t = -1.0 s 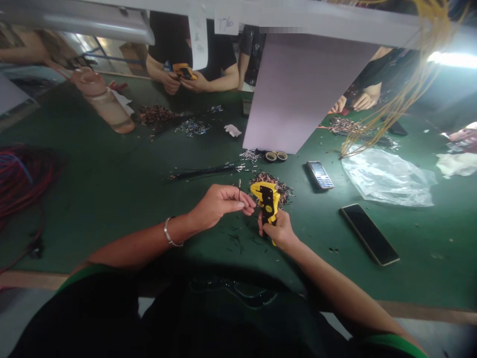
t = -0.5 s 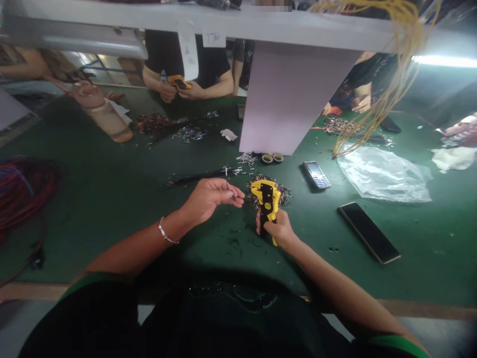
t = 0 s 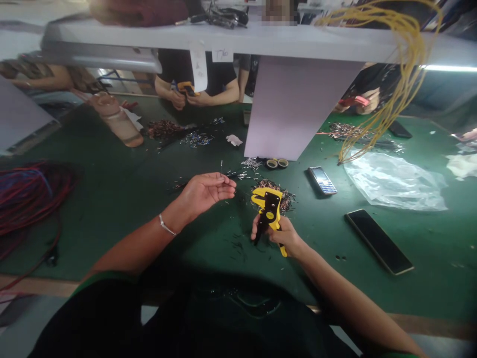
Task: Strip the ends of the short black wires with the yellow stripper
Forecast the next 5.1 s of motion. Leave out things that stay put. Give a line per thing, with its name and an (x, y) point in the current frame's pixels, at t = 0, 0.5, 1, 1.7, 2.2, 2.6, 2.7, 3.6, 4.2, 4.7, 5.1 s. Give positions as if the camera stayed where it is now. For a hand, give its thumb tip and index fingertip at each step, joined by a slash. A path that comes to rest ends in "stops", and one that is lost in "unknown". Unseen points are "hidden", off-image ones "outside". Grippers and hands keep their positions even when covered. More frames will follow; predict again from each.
yellow and black wire stripper: (270, 212) (268, 218) (268, 220) (266, 222) (266, 222) (267, 222) (266, 223) (265, 224) (265, 225) (264, 226) (258, 227)
short black wire: (226, 180) (230, 186) (232, 188) (232, 189) (231, 189) (232, 189) (233, 190) (234, 193) (233, 195) (233, 191) (233, 187)
left hand: (226, 181)/(228, 180) (229, 185)/(231, 185) (233, 188)/(234, 189) (233, 189)/(234, 190) (238, 192)/(238, 192) (237, 194)/(240, 190) (237, 195)/(240, 191) (240, 199)/(242, 194) (240, 199)/(242, 195) (238, 194)/(239, 192) (234, 182)/(237, 184)
right hand: (272, 241)/(257, 222) (271, 249)/(254, 230) (266, 251)/(253, 232) (270, 254)/(251, 235) (269, 255)/(250, 236) (269, 254)/(251, 237) (268, 254)/(250, 237) (268, 256)/(249, 238) (256, 246)/(255, 241) (252, 247)/(255, 242) (250, 245)/(252, 241)

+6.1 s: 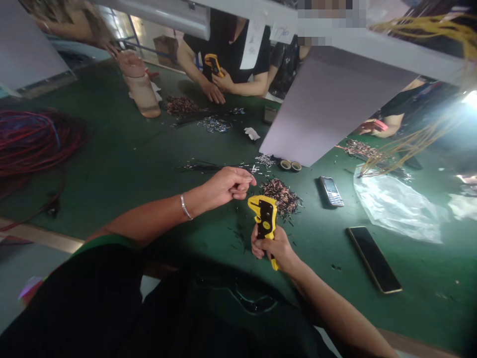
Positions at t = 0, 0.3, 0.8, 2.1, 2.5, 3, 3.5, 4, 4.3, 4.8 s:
yellow and black wire stripper: (266, 221) (265, 223) (265, 223) (267, 221) (271, 220) (277, 219) (242, 239) stops
short black wire: (248, 183) (247, 184) (247, 186) (245, 176) (239, 163) (246, 170) (252, 178) (262, 213) (266, 213) (267, 202)
left hand: (253, 184)/(254, 185) (254, 185)/(252, 187) (253, 188)/(253, 189) (245, 169)/(244, 172) (240, 157)/(243, 159) (249, 166)/(250, 169) (257, 175)/(257, 180) (270, 208)/(270, 214) (276, 210)/(275, 215) (272, 195)/(273, 199)
right hand: (255, 244)/(258, 237) (256, 247)/(258, 239) (258, 247)/(258, 237) (264, 241)/(265, 231) (261, 244)/(259, 233) (265, 236)/(264, 225) (250, 248)/(249, 235) (259, 234)/(252, 230) (261, 237)/(260, 237) (267, 234)/(267, 234)

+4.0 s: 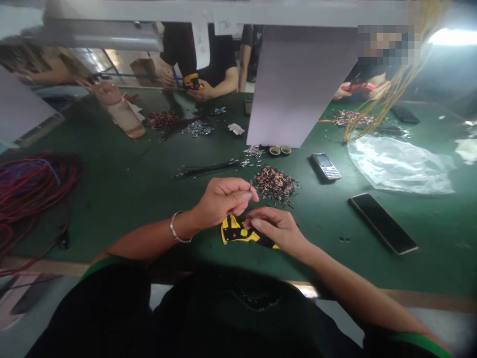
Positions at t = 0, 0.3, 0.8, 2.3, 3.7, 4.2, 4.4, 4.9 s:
yellow and black wire stripper: (244, 233) (244, 233) (244, 233) (244, 233) (244, 234) (249, 227) (264, 212) (275, 213)
short black wire: (248, 201) (251, 200) (252, 190) (240, 199) (221, 182) (214, 172) (208, 164) (221, 167)
left hand: (252, 194)/(254, 200) (256, 195)/(258, 200) (253, 182)/(255, 186) (242, 191)/(242, 197) (226, 176)/(227, 182) (216, 167)/(218, 172) (211, 159)/(214, 164) (224, 163)/(227, 168)
right hand: (251, 222)/(246, 220) (254, 225)/(254, 225) (260, 221)/(261, 221) (255, 226)/(257, 229) (259, 241)/(246, 227) (267, 237)/(252, 222) (272, 227)/(258, 214) (280, 232)/(265, 211)

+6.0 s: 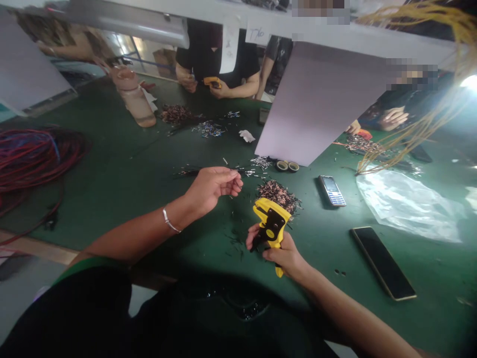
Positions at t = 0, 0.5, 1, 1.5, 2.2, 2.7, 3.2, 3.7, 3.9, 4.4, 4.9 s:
yellow and black wire stripper: (272, 228) (274, 227) (274, 228) (275, 228) (269, 231) (255, 242) (264, 239) (268, 233) (266, 237) (267, 230) (263, 227)
short black wire: (235, 177) (236, 180) (238, 185) (238, 185) (241, 183) (244, 192) (244, 194) (245, 196) (244, 193) stops
left hand: (239, 174)/(240, 179) (240, 177)/(240, 181) (242, 182)/(243, 186) (242, 183)/(242, 186) (245, 183)/(248, 184) (250, 191)/(250, 197) (246, 197)/(248, 200) (244, 198)/(246, 201) (243, 198)/(246, 201) stops
right hand: (262, 256)/(253, 234) (265, 258)/(253, 233) (265, 256)/(253, 233) (260, 250)/(254, 235) (254, 250)/(255, 244) (255, 262)/(254, 259) (258, 264)/(256, 255) (261, 260)/(258, 251) (261, 265)/(258, 256) (263, 256)/(259, 247) (263, 252)/(259, 243)

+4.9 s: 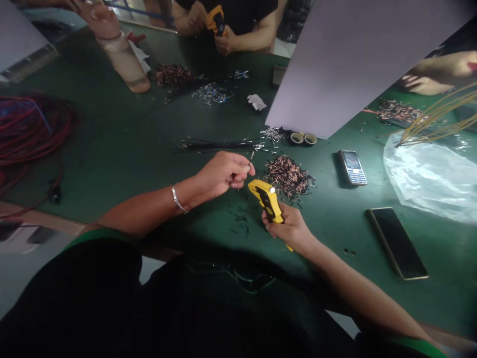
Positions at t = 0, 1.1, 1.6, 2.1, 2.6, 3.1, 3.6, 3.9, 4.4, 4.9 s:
yellow and black wire stripper: (270, 206) (266, 215) (268, 212) (267, 208) (265, 205) (277, 204) (238, 229) (235, 233) stops
short black wire: (247, 169) (248, 167) (247, 168) (247, 169) (244, 171) (240, 154) (236, 149) (238, 151) (247, 164) (255, 178)
left hand: (249, 169)/(252, 173) (251, 168)/(252, 171) (249, 173)/(252, 172) (249, 170)/(251, 171) (249, 171)/(249, 171) (241, 156)/(244, 156) (241, 148)/(242, 152) (243, 150)/(243, 155) (249, 162)/(252, 166) (255, 177)/(258, 182)
right hand: (269, 231)/(265, 222) (260, 239)/(260, 232) (262, 235)/(261, 225) (260, 230)/(261, 223) (261, 226)/(262, 220) (268, 226)/(266, 219) (248, 236)/(249, 228) (245, 242)/(245, 233) (249, 196)/(243, 192) (257, 195)/(256, 207)

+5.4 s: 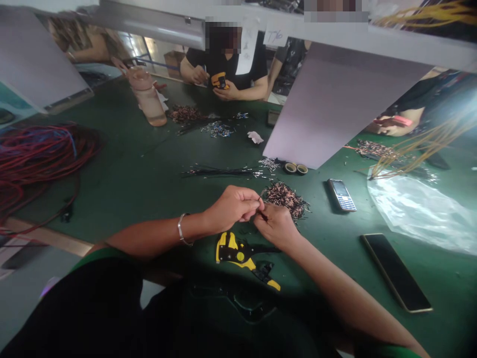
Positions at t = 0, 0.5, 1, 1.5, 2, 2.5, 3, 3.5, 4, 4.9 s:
yellow and black wire stripper: (241, 257) (241, 257) (241, 257) (241, 257) (241, 257) (241, 257) (241, 257) (246, 252) (289, 226) (290, 216)
short black wire: (260, 207) (246, 182) (247, 184) (260, 196) (260, 207) (250, 190) (246, 186) (243, 176) (240, 174) (252, 194)
left hand: (258, 205)/(262, 211) (249, 178)/(251, 182) (251, 180)/(253, 185) (262, 195)/(263, 196) (265, 211)/(259, 214) (257, 191)/(252, 196) (254, 186)/(250, 192) (253, 181)/(249, 189) (251, 179)/(249, 187) (259, 199)/(258, 208)
right hand: (258, 215)/(256, 222) (265, 213)/(257, 215) (250, 214)/(251, 215) (265, 214)/(266, 220) (272, 224)/(275, 232) (260, 254)/(257, 256) (258, 274)/(247, 256) (269, 272)/(253, 241) (292, 254)/(275, 222) (281, 246)/(274, 214)

